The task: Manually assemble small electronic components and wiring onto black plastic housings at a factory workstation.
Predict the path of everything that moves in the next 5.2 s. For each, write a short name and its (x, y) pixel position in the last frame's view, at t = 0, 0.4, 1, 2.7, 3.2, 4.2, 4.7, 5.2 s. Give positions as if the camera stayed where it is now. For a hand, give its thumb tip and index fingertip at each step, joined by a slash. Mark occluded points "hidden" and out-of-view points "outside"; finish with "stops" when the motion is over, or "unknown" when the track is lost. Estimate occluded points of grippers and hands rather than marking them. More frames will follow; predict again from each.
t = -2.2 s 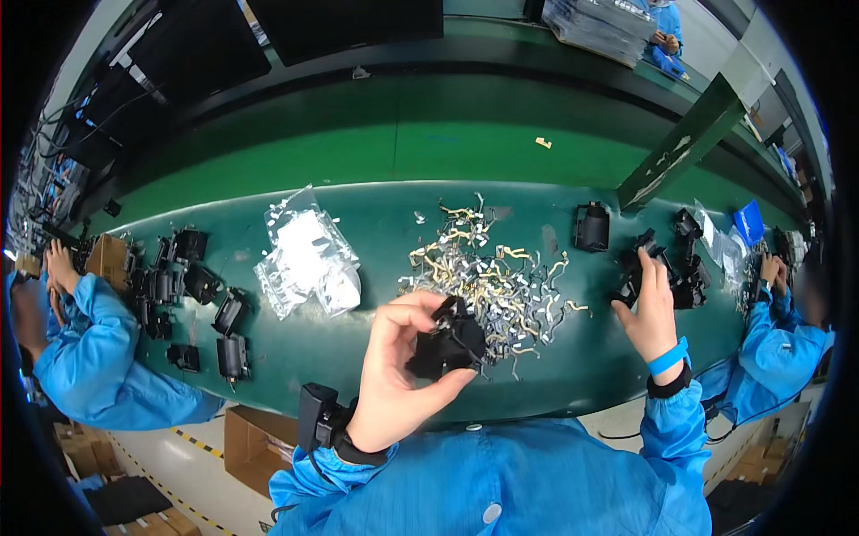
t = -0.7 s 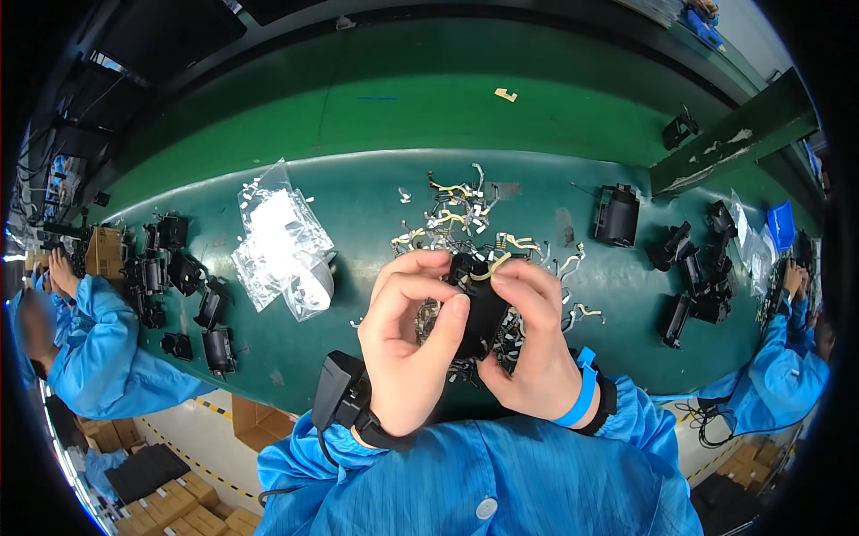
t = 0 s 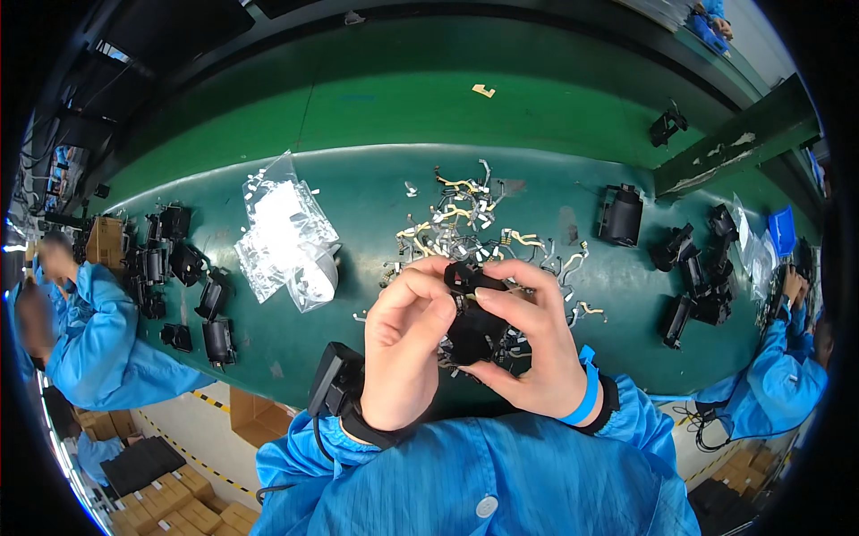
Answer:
black plastic housing: (474, 315) (478, 322) (483, 328) (486, 326) (498, 323) (483, 327) (483, 325) (473, 313)
left hand: (451, 305)/(447, 307) (461, 322)/(446, 324) (457, 340)/(450, 329) (468, 334)/(453, 337) (464, 327)/(455, 327) (465, 341)/(454, 335) (441, 326)/(434, 326) (483, 337)/(449, 311)
right hand: (473, 362)/(471, 292) (474, 365)/(471, 299) (480, 360)/(479, 334) (460, 369)/(484, 328) (467, 363)/(503, 330) (471, 362)/(481, 339) (473, 362)/(482, 335) (469, 366)/(494, 298)

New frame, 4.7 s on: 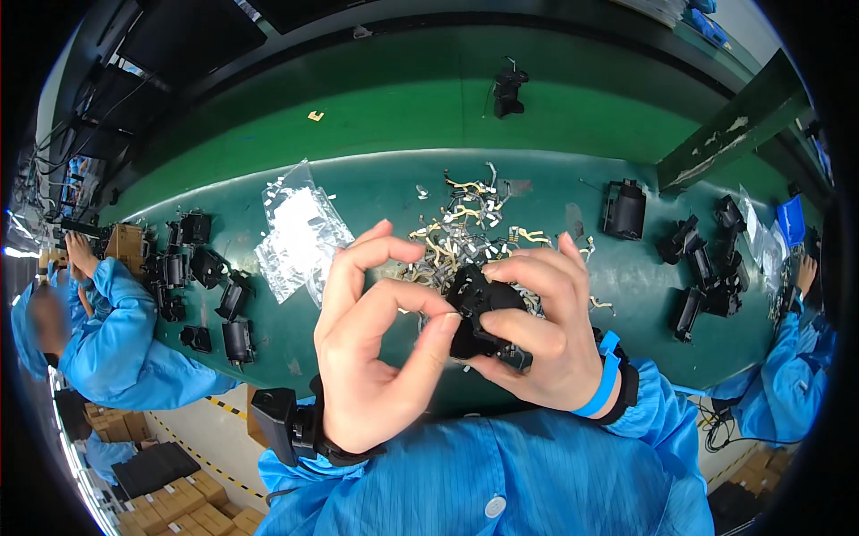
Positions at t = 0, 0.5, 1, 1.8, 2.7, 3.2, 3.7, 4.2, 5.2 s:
black plastic housing: (483, 314) (474, 302) (478, 288) (454, 286) (464, 299) (472, 300) (471, 309) (476, 308) (464, 341)
left hand: (443, 314)/(435, 313) (484, 326)/(451, 300) (490, 306)/(477, 301) (473, 328)/(436, 291) (494, 339)/(458, 295) (471, 312)/(465, 303) (475, 328)/(461, 315) (464, 324)/(450, 317) (447, 374)/(438, 339)
right hand: (477, 353)/(480, 320) (473, 357)/(491, 285) (459, 338)/(505, 288) (498, 343)/(511, 244) (496, 339)/(494, 294) (484, 334)/(499, 287) (487, 349)/(498, 308) (490, 354)/(503, 324) (476, 376)/(477, 311)

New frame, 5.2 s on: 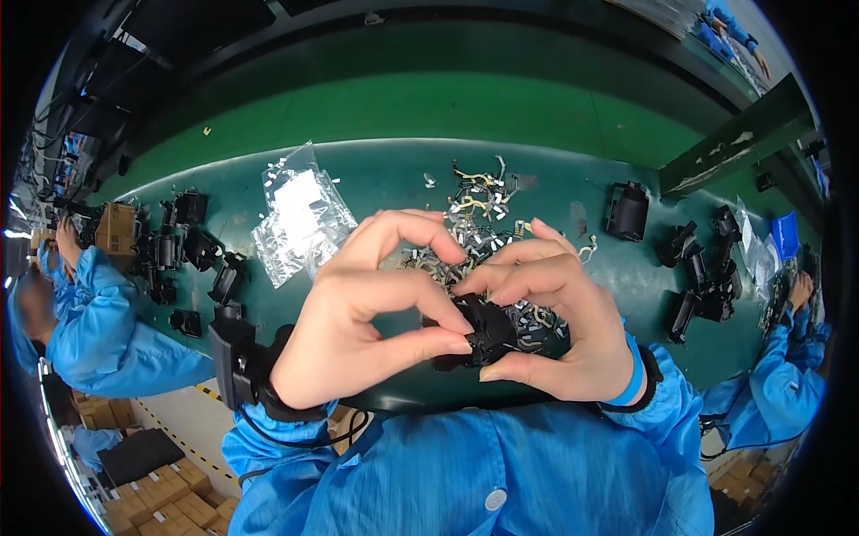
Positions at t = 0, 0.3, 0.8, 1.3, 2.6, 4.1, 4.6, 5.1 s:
black plastic housing: (479, 331) (452, 330) (400, 300) (396, 297) (435, 315) (413, 220) (468, 77) (408, 84)
left hand: (461, 364)/(453, 328) (449, 353)/(438, 326) (427, 332)/(418, 320) (444, 322)/(427, 311) (452, 349)/(445, 325) (445, 281)/(437, 260) (561, 525)/(569, 501) (608, 529)/(606, 506)
right hand: (487, 367)/(494, 301) (477, 364)/(481, 279) (463, 353)/(485, 283) (463, 345)/(501, 282) (476, 364)/(484, 283) (467, 279)/(467, 239) (486, 85)/(503, 81) (503, 169)/(518, 168)

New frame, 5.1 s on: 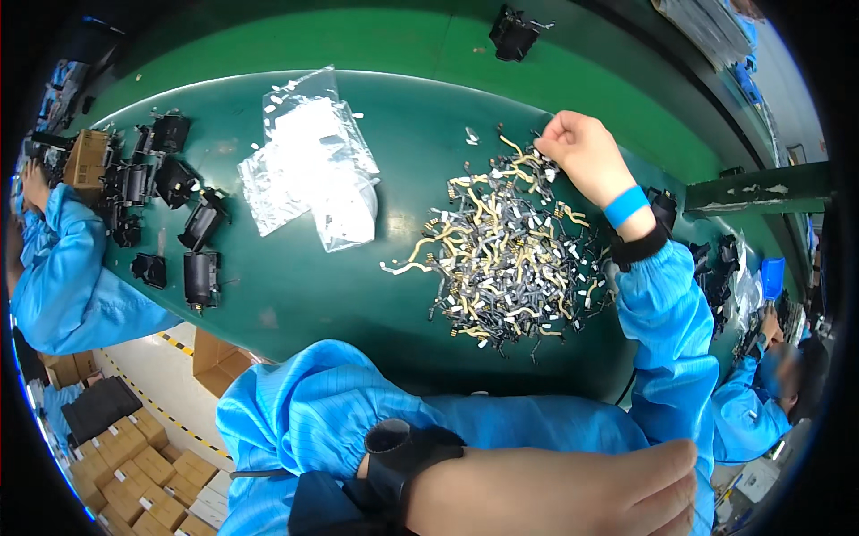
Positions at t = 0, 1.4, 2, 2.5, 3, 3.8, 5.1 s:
thin flex ribbon cable: (540, 139) (577, 272) (545, 289) (553, 275) (545, 278) (583, 261) (503, 317)
left hand: (650, 526)/(654, 506) (553, 291)/(555, 274) (521, 298)/(526, 283) (527, 289)/(527, 272) (518, 294)/(525, 282) (298, 214)/(303, 200) (480, 312)/(494, 312)
right hand: (536, 143)/(550, 146) (587, 264)/(598, 260) (556, 293)/(570, 285) (542, 296)/(549, 287) (524, 302)/(540, 295) (569, 288)/(580, 284) (646, 254)/(679, 213)

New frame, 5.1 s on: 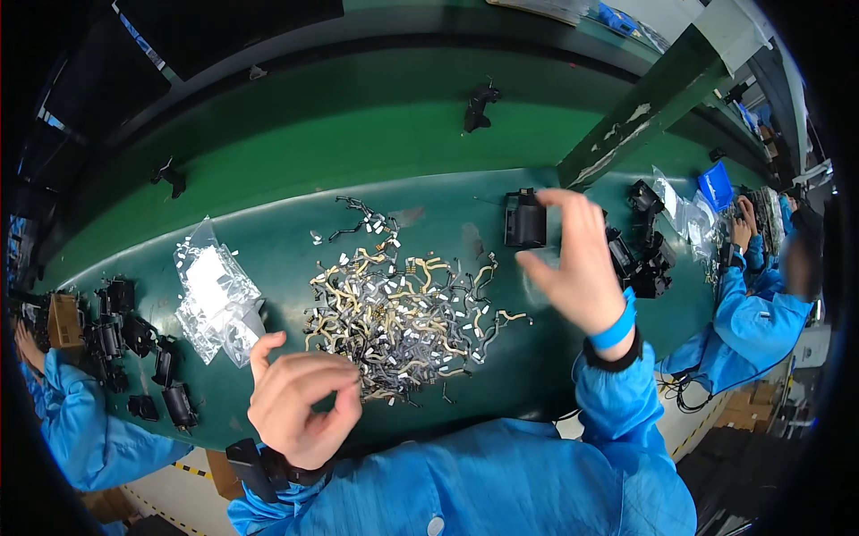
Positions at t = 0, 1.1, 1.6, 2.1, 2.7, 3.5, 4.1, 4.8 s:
black plastic housing: (526, 220) (253, 154) stops
black plastic housing: (587, 235) (587, 235) (584, 233) (427, 360) (419, 312) (415, 314) (423, 303) (400, 328)
thin flex ribbon cable: (360, 379) (292, 352) (318, 358) (419, 310) (393, 291) (408, 289) (406, 283) (385, 292)
left hand: (344, 380)/(344, 378) (287, 354)/(283, 352) (327, 370)/(308, 346) (398, 345)/(329, 296) (321, 373)/(297, 303) (331, 372)/(384, 313) (344, 391)/(380, 304) (336, 383)/(367, 310)
right hand: (526, 259)/(541, 203) (402, 220)/(421, 155) (571, 262)/(608, 211) (456, 320)/(395, 309) (414, 349)/(444, 272) (394, 366)/(451, 278) (417, 344)/(452, 271) (405, 370)/(420, 287)

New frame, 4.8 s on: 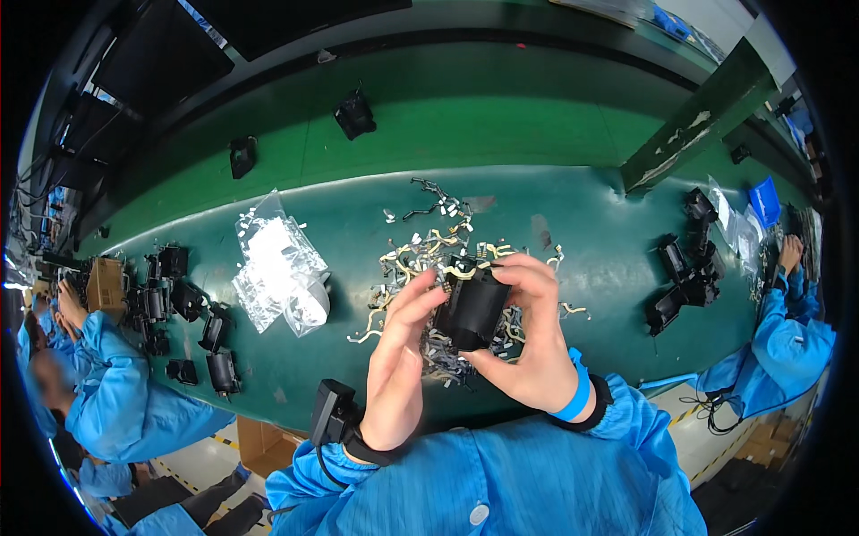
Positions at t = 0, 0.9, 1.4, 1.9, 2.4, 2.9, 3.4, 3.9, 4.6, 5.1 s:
black plastic housing: (472, 307) (456, 320) (441, 335) (455, 347) (445, 342) (448, 341) (451, 343) (451, 335) (446, 335) (441, 354)
thin flex ribbon cable: (463, 271) (456, 295) (464, 328) (462, 314) (450, 308) (445, 330) hidden hidden hidden hidden
left hand: (410, 353)/(442, 288) (467, 364)/(440, 303) (466, 367)/(432, 322) (455, 392)/(437, 327) (466, 376)/(442, 327) (436, 338)/(435, 342) (447, 349)/(437, 346) (427, 351)/(425, 343) (424, 347)/(417, 341) (430, 358)/(421, 336)
right hand: (469, 351)/(497, 268) (460, 358)/(461, 300) (485, 342)/(478, 321) (494, 330)/(482, 316) (469, 357)/(469, 316) (464, 361)/(463, 329) (466, 368)/(467, 338) (473, 360)/(467, 346) (467, 361)/(465, 343) (463, 371)/(451, 330)

